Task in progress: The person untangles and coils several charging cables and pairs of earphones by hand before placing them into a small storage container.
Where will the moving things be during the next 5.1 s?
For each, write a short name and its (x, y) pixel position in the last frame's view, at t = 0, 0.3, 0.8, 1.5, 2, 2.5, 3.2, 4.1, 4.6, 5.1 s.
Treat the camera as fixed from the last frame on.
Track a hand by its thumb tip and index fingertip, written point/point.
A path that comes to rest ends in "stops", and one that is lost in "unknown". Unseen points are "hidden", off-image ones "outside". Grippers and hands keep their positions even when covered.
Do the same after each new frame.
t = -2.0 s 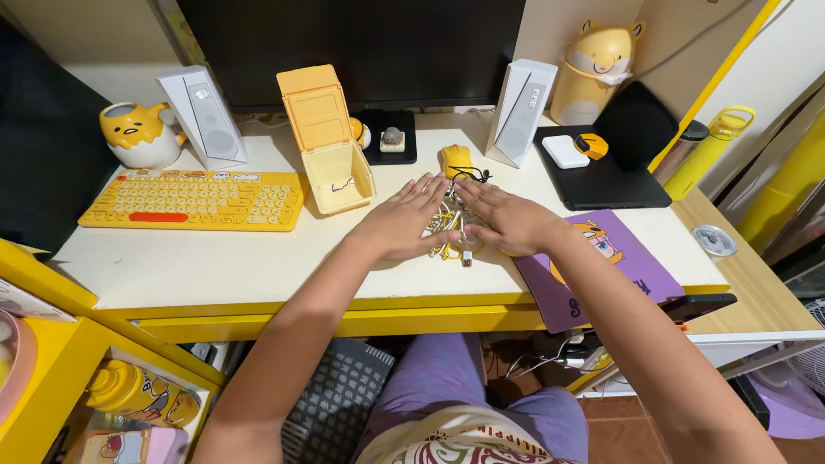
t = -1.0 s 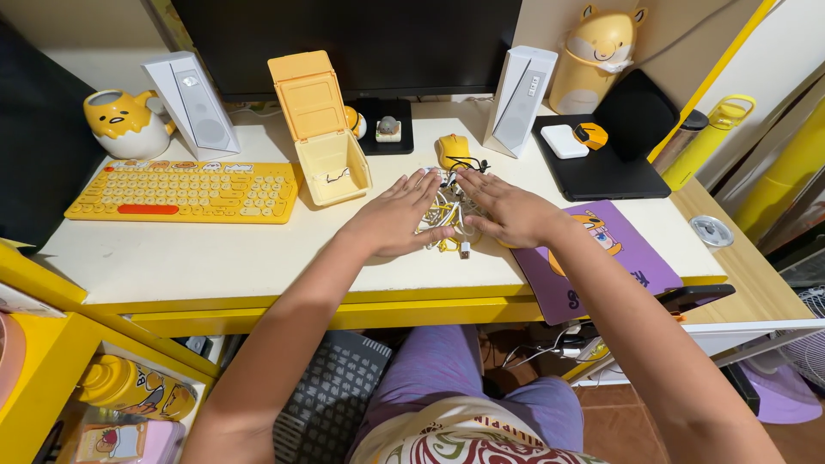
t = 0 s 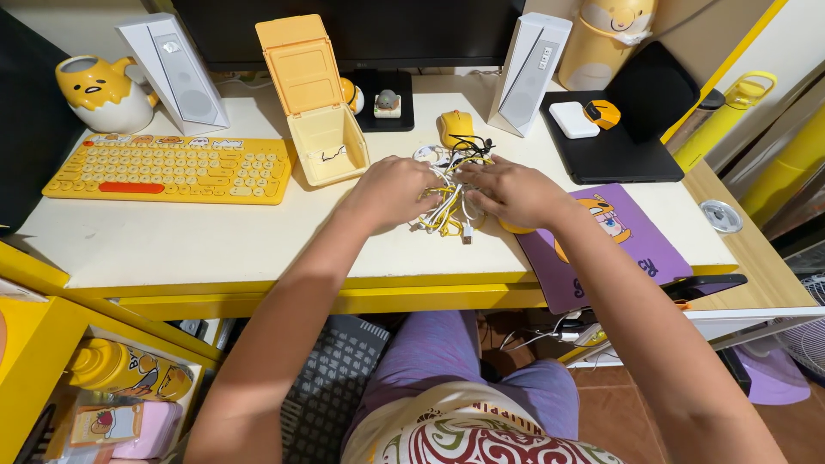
black charging cable: (470, 146) (470, 146) (470, 146) (470, 138) (472, 104) (467, 100) (464, 115) (462, 129) (448, 125) (452, 143)
tangle of white and yellow cables: (449, 204) (449, 202) (450, 192) (455, 184) (446, 185) stops
left hand: (434, 201)/(435, 189) (439, 185)/(428, 179) (452, 184)/(448, 172) (454, 187)/(449, 189) (485, 129)/(470, 97) (464, 106)/(465, 100) (447, 106)/(445, 100) (467, 113)/(460, 106) (420, 91)/(429, 96) (441, 153)/(450, 147)
right hand: (469, 196)/(454, 177) (468, 195)/(462, 182) (481, 181)/(469, 179) (476, 143)/(482, 134) (482, 94)/(482, 92) (472, 138)/(480, 116) (498, 115)/(489, 102) (477, 102)/(486, 85) (468, 98)/(487, 129) (459, 120)/(454, 128)

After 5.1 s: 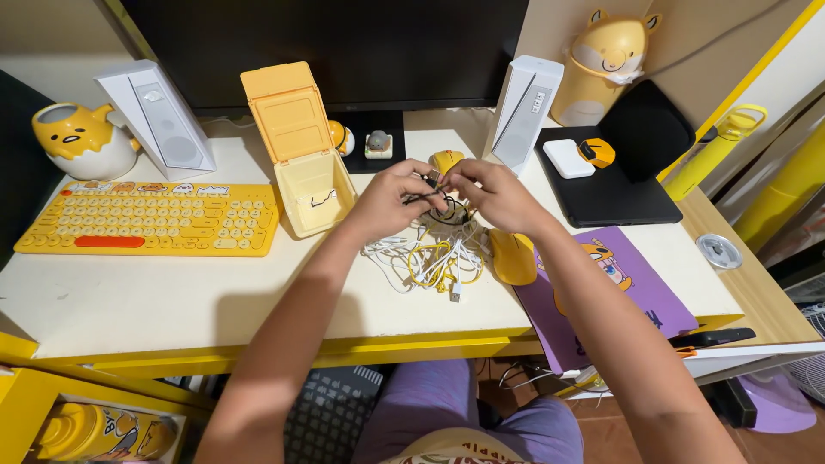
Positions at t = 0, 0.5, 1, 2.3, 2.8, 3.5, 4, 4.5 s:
black charging cable: (442, 202) (445, 206) (435, 201) (425, 194) (441, 188) (438, 196) (428, 151) (399, 115)
left hand: (431, 207)/(441, 203) (430, 188)/(429, 190) (427, 162)/(399, 164) (408, 179)/(410, 155) (415, 191)/(401, 183) (436, 206)/(442, 148) (372, 102)/(380, 122) (243, 96)/(254, 127)
right hand: (449, 177)/(444, 183) (444, 174)/(444, 176) (440, 179)/(446, 167) (445, 191)/(447, 185) (482, 152)/(475, 142) (470, 138)/(466, 131) (482, 132)/(478, 118) (508, 128)/(492, 142)

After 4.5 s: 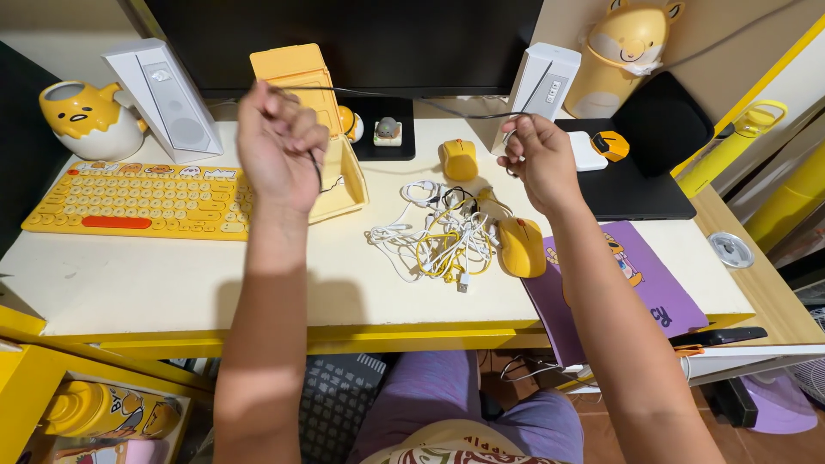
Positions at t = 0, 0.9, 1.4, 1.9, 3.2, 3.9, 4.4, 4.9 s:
black charging cable: (412, 103) (458, 123) (437, 138) (467, 141) (471, 122) (434, 110) (425, 153) (478, 139)
left hand: (257, 79)/(268, 111) (458, 97)/(476, 94) (408, 120)/(414, 119) (460, 144)/(460, 151) (464, 145)/(465, 155) (394, 50)/(391, 92) unknown
right hand: (522, 119)/(506, 133) (480, 111)/(484, 115) (502, 112)/(508, 155) (528, 99)/(501, 96) (493, 119)/(480, 126) (479, 165)/(477, 171) (424, 180)/(416, 186) (473, 173)/(498, 176)

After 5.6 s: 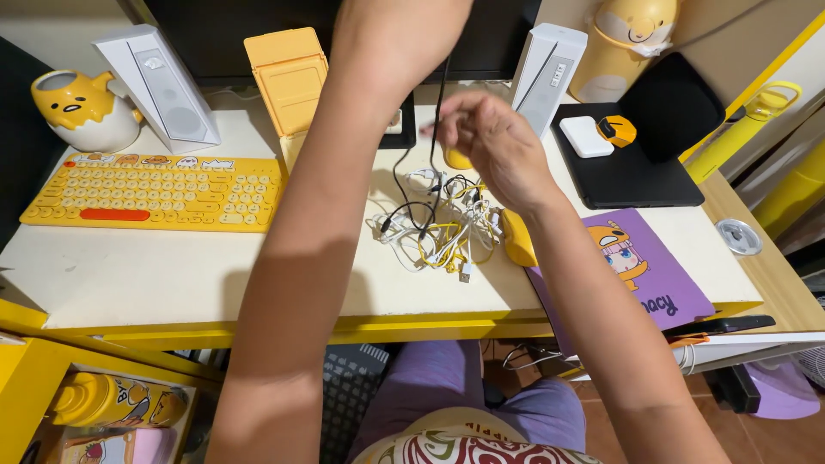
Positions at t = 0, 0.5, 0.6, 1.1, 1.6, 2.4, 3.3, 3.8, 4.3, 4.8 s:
black charging cable: (434, 148) (388, 92) (374, 77) (446, 137) (488, 104) (468, 139) (500, 127) (532, 97) (517, 108) (499, 149)
left hand: outside outside/(280, 37) (293, 46)/(292, 79) (395, 186)/(405, 178) (478, 108)/(487, 119) (448, 116)/(451, 145) (495, 96)/(488, 116) (473, 94)/(466, 115) (491, 186)/(498, 181) (477, 135)/(482, 142)
right hand: (489, 106)/(444, 106) (525, 114)/(524, 149) (571, 97)/(563, 135) (532, 97)/(495, 76) (558, 88)/(523, 67) (480, 162)/(476, 171) (514, 133)/(485, 125) (636, 114)/(591, 148) (507, 133)/(487, 82) (511, 160)/(478, 171)

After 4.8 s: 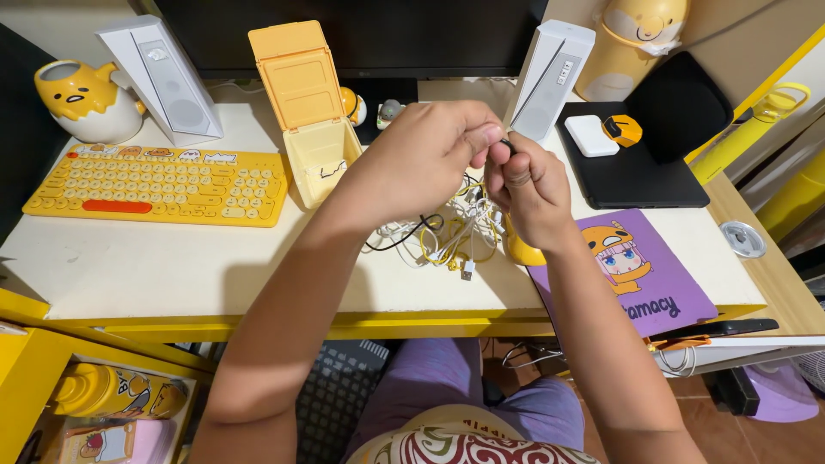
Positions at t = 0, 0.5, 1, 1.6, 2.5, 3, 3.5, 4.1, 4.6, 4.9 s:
black charging cable: (507, 144) (528, 119) (475, 136) (535, 94) (477, 156) (524, 118) (506, 128) (486, 140) (473, 152) (475, 151)
left hand: (485, 130)/(490, 137) (489, 138)/(490, 148) (468, 108)/(461, 138) (484, 135)/(486, 141) (450, 123)/(446, 144) (475, 197)/(470, 202) (476, 167)/(479, 152) (512, 151)/(501, 126) (494, 195)/(481, 141) (470, 183)/(484, 132)
right hand: (519, 156)/(485, 167) (594, 97)/(549, 130) (486, 142)/(468, 158) (586, 81)/(551, 106) (512, 137)/(509, 182) (572, 94)/(533, 121) (507, 151)/(487, 176) (512, 140)/(487, 159) (487, 159)/(467, 173) (474, 165)/(463, 169)

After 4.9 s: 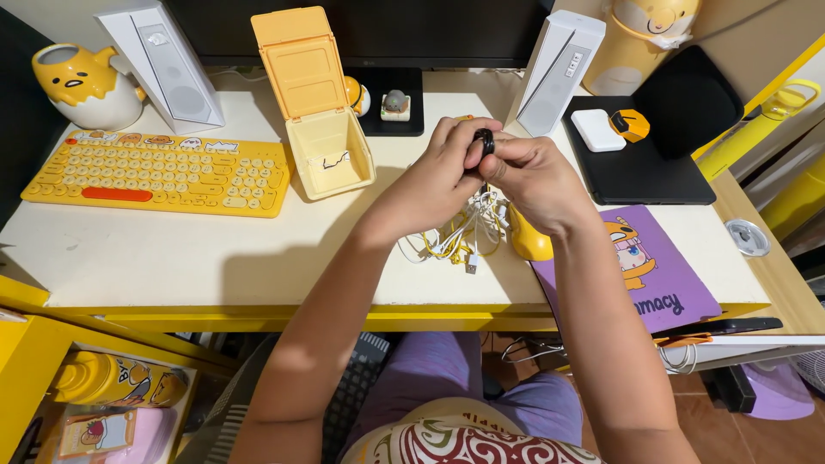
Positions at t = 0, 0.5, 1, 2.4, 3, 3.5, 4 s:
black charging cable: (483, 142) (480, 151) (487, 154) hidden (471, 167) (475, 176) (477, 174)
left hand: (477, 175)/(494, 122) (466, 168)/(459, 139) (487, 171)/(482, 144) (470, 197)/(461, 194) (451, 173)/(460, 182) (460, 179)/(472, 178) (449, 198)/(471, 180)
right hand: (482, 156)/(471, 160) (477, 169)/(487, 126) (493, 155)/(492, 141) (327, 157)/(323, 156) (475, 174)/(484, 154) (469, 197)/(465, 169) (471, 193)/(467, 170)

